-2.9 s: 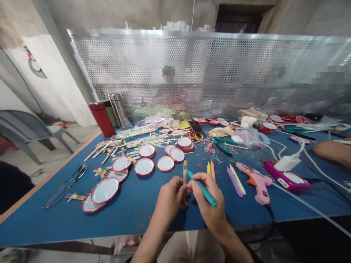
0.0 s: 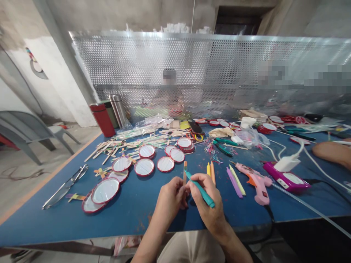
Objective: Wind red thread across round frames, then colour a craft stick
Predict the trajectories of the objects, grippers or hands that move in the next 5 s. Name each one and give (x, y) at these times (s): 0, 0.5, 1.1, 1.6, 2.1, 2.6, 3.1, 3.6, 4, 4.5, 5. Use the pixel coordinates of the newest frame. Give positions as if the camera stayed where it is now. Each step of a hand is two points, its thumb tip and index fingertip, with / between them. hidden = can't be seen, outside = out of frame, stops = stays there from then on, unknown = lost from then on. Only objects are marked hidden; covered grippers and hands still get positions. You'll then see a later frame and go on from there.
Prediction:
teal marker: (200, 189) (213, 192) (204, 190) (202, 188) (202, 189) (203, 189) (201, 189) (202, 190) (202, 190) (205, 189) (215, 175)
right hand: (192, 183)/(191, 181) (206, 184)/(206, 182) (196, 184)/(196, 181) (194, 182)/(195, 178) (194, 183)/(195, 180) (195, 183)/(196, 180) (194, 183)/(194, 180) (195, 184)/(194, 181) (194, 185)/(194, 181) (197, 184)/(197, 180) (220, 177)/(210, 168)

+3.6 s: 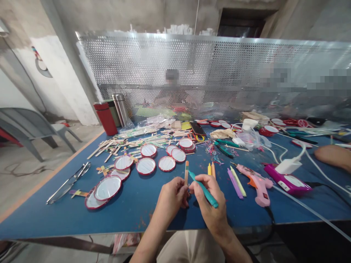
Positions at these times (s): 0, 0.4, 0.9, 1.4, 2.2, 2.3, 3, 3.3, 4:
teal marker: (203, 189) (203, 189) (206, 189) (216, 176) (217, 176) (217, 173) stops
purple marker: (235, 183) (235, 183) (235, 183) hidden hidden hidden (233, 178) (230, 177) (210, 185)
right hand: (196, 183)/(196, 181) (195, 184)/(195, 181) (199, 184)/(198, 179) (221, 178)/(211, 168) (223, 173)/(216, 169) (226, 172)/(219, 166) (239, 181)/(240, 187) (233, 180)/(236, 185) (211, 183)/(208, 175)

